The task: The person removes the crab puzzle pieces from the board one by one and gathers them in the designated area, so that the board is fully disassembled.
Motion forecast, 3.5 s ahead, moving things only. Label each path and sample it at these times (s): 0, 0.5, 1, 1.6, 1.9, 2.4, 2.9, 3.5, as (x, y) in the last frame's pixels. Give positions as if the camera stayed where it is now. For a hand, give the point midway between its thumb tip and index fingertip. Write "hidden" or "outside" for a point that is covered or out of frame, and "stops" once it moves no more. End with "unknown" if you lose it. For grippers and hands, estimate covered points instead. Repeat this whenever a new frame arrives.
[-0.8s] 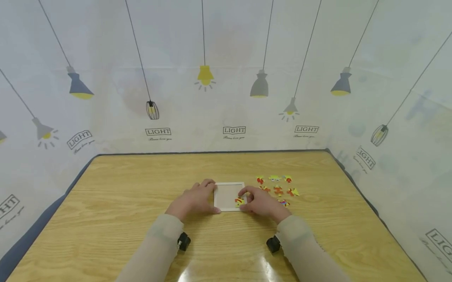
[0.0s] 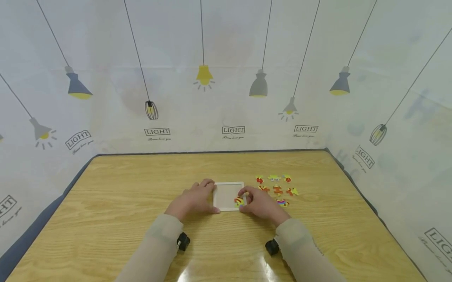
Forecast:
colorful crab puzzle piece: (240, 201) (240, 201) (243, 195) (268, 198) (293, 199) (299, 204) (298, 205) hidden
right hand: (238, 200) (238, 199) (242, 193) (265, 193) (287, 195) (296, 201) (295, 202) unknown

